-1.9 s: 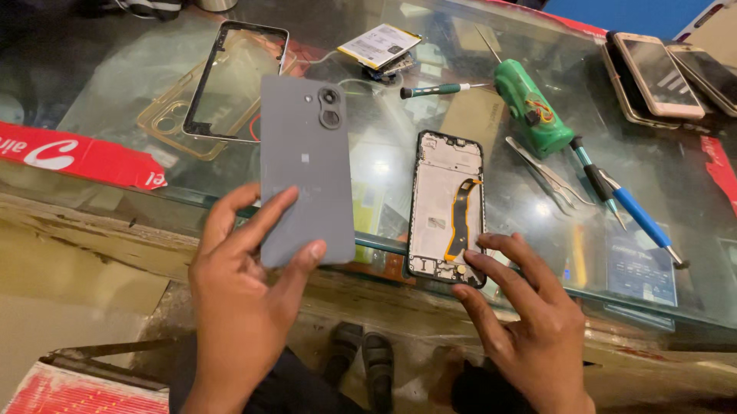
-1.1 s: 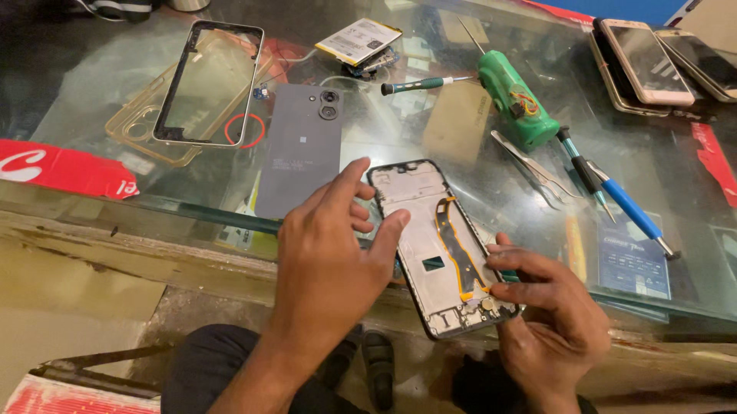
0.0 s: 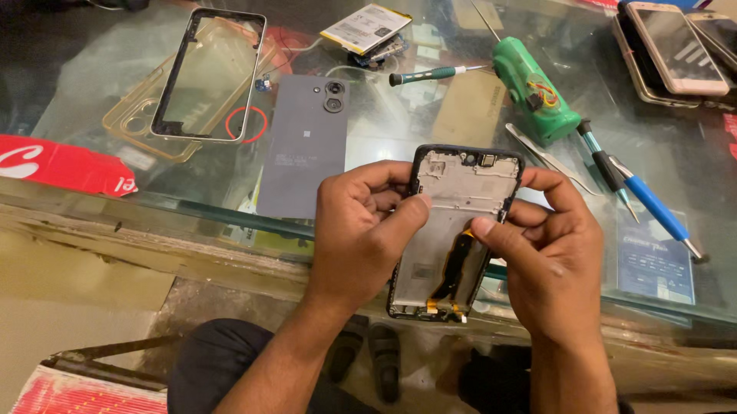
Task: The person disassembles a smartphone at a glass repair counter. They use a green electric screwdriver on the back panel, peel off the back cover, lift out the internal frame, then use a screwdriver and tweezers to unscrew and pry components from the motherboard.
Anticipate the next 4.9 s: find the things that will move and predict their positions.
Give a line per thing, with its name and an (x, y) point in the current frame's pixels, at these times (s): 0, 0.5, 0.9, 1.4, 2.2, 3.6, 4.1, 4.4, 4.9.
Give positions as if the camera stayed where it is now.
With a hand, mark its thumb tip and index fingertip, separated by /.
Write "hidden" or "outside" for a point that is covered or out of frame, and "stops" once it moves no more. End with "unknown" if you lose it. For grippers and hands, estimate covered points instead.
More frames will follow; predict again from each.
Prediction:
phone chassis with orange flex cable: (454, 232) (450, 236) (449, 234) (446, 236) (449, 243) (445, 231) (444, 221) stops
left hand: (423, 198)/(433, 184) (420, 196)/(426, 196) (422, 191)/(425, 193) (419, 194)/(427, 190) (404, 200)/(436, 177) (421, 186)/(427, 169) (414, 165)/(423, 148) stops
right hand: (484, 223)/(506, 179) (485, 221)/(503, 182) (484, 216)/(501, 179) (499, 211)/(497, 174) (504, 204)/(494, 172) (498, 202)/(495, 175) (496, 225)/(490, 160) (478, 221)/(489, 162) (476, 219)/(488, 168)

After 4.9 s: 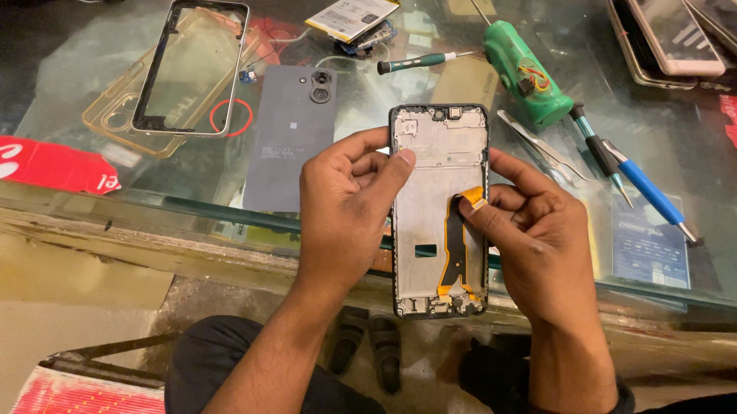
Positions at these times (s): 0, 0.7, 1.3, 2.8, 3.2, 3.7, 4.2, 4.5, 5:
phone chassis with orange flex cable: (439, 212) (443, 211) (444, 213) (438, 184) (491, 171) (462, 168) (461, 171) (461, 171) (453, 194)
left hand: (409, 154)/(414, 136) (414, 159)/(420, 136) (421, 170)/(427, 136) (404, 156)/(408, 122) (459, 200)/(461, 127) (431, 179)/(408, 117) (428, 177)/(413, 122) (425, 179)/(412, 123) (419, 173)/(391, 81)
right hand: (470, 206)/(480, 154) (464, 186)/(473, 159) (466, 184)/(462, 171) (455, 202)/(477, 135) (539, 200)/(474, 171) (487, 189)/(478, 143) (471, 212)/(474, 143) (471, 212)/(474, 143) (477, 231)/(464, 168)

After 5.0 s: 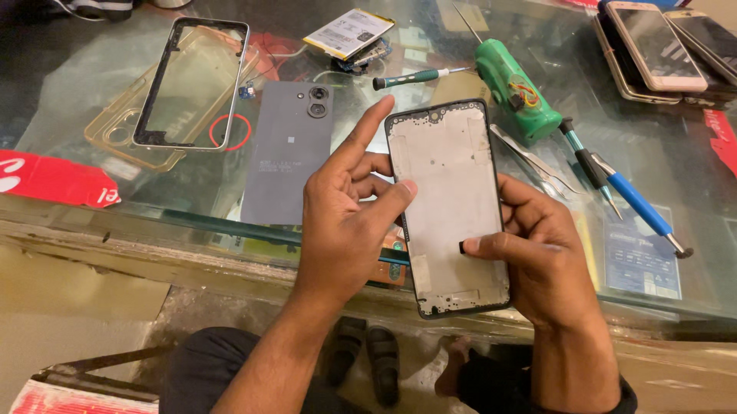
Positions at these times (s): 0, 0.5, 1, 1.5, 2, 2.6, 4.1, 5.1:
phone chassis with orange flex cable: (449, 208) (449, 216) (449, 212) (452, 195) (441, 195) (434, 178) (421, 157) (421, 157)
white and yellow phone battery: (349, 32) (349, 32) (349, 32) (349, 32) (349, 32) (349, 32) (318, 3) (279, 23)
small black and silver speaker module: hidden hidden hidden hidden hidden hidden (360, 62) (369, 49)
left hand: (415, 188)/(388, 97) (407, 176)/(393, 112) (407, 168)/(392, 98) (416, 186)/(395, 121) (422, 215)/(421, 205) (431, 265)/(424, 239) (321, 21)/(297, 3) (345, 51)/(347, 40)
right hand: (473, 244)/(461, 181) (477, 252)/(461, 186) (471, 247)/(462, 180) (475, 227)/(473, 163) (440, 222)/(444, 169) (485, 190)/(477, 156) (452, 115)/(435, 105) (427, 160)/(425, 127)

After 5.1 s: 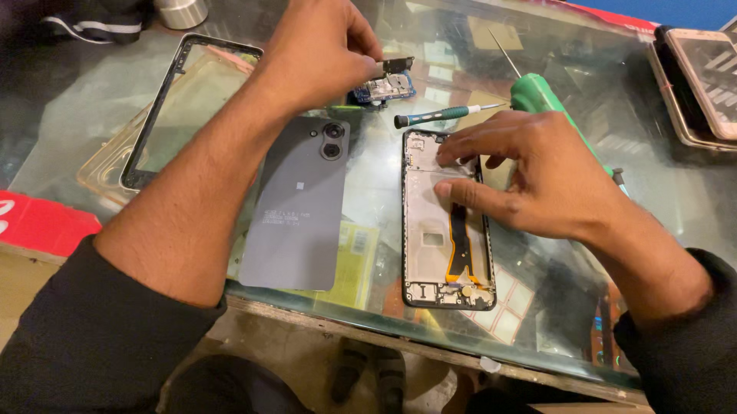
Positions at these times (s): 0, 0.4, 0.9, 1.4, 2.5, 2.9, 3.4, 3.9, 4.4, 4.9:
phone chassis with orange flex cable: (448, 219) (448, 219) (448, 219) (439, 197) (452, 214) (450, 215) (448, 225) (444, 220) (447, 210) (447, 210)
white and yellow phone battery: (308, 41) (286, 55) stops
small black and silver speaker module: (391, 67) (439, 87) (459, 124) (442, 92) (443, 73) (444, 77) (442, 90) (443, 88) (445, 66) (448, 66)
left hand: (366, 68)/(369, 56) (414, 91)/(422, 79) (429, 123)/(437, 111) (419, 74)/(420, 59) (422, 55)/(421, 46) (421, 62)/(423, 50) (422, 76)/(422, 60) (423, 73)/(424, 56) (426, 53)/(424, 40) (430, 55)/(423, 44)
right hand: (449, 194)/(448, 157) (451, 184)/(448, 143) (481, 147)/(481, 92) (458, 181)/(453, 159) (467, 206)/(472, 189) (461, 205)/(457, 189) (456, 223)/(460, 206) (450, 203)/(448, 176) (346, 217)/(347, 198) (456, 190)/(446, 169)

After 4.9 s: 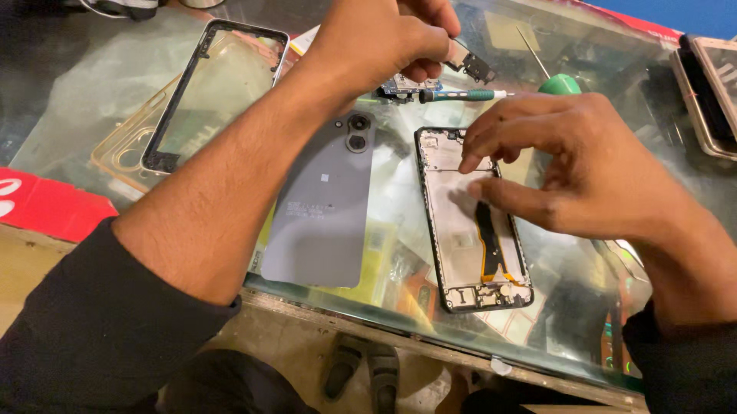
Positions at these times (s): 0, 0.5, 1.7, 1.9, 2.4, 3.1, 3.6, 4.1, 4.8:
small black and silver speaker module: (470, 63) (474, 74) (472, 128) (472, 137) (471, 159) stops
blue phone motherboard: (405, 85) (405, 85) (423, 16) (471, 61) (483, 95) (478, 112) (476, 115) (475, 116) (475, 128)
left hand: (452, 51)/(445, 39) (439, 67)/(432, 55) (399, 49)/(379, 20) (429, 90)/(440, 36) (441, 131)/(472, 73) (451, 124)/(462, 98) (447, 116)/(462, 101) (449, 129)/(461, 102) (438, 99)/(464, 102)
right hand: (473, 191)/(463, 168) (469, 169)/(486, 150) (476, 132)/(464, 106) (511, 114)/(500, 113) (502, 141)/(494, 78) (489, 138)/(476, 95) (492, 131)/(476, 100) (486, 133)/(477, 99) (497, 127)/(484, 107)

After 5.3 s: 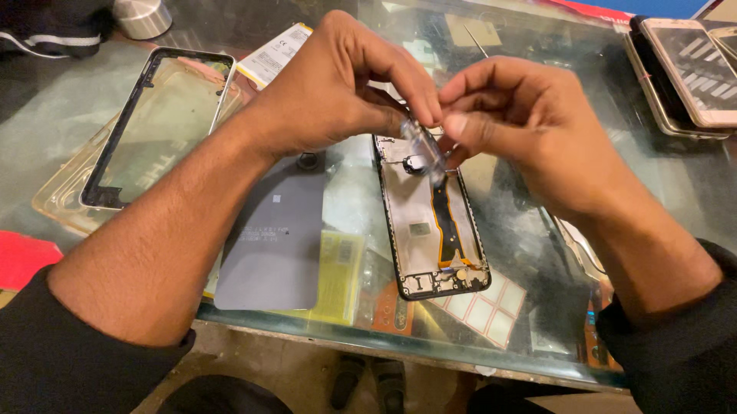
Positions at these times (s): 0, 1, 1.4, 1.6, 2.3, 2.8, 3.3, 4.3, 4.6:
blue phone motherboard: (425, 147) (425, 127) (425, 129) (421, 135) (426, 129) (419, 157) (417, 191) (426, 212) (431, 211)
small teal precision screwdriver: (431, 98) (431, 98) (431, 98) (431, 98) (431, 98) (431, 98) (429, 98) (595, 164) (583, 164)
left hand: (403, 132)/(425, 118) (407, 135)/(413, 116) (411, 135)/(416, 123) (421, 130)/(417, 133) (420, 141)/(410, 130) (409, 174)/(404, 145) (408, 211)/(407, 182) (418, 226)/(411, 204) (423, 223)/(417, 203)
right hand: (460, 111)/(447, 98) (453, 115)/(436, 99) (453, 118)/(437, 108) (446, 125)/(430, 109) (553, 37)/(533, 42) (588, 103)/(593, 101) (470, 125)/(446, 82) (522, 182)/(526, 170) (515, 189)/(521, 175)

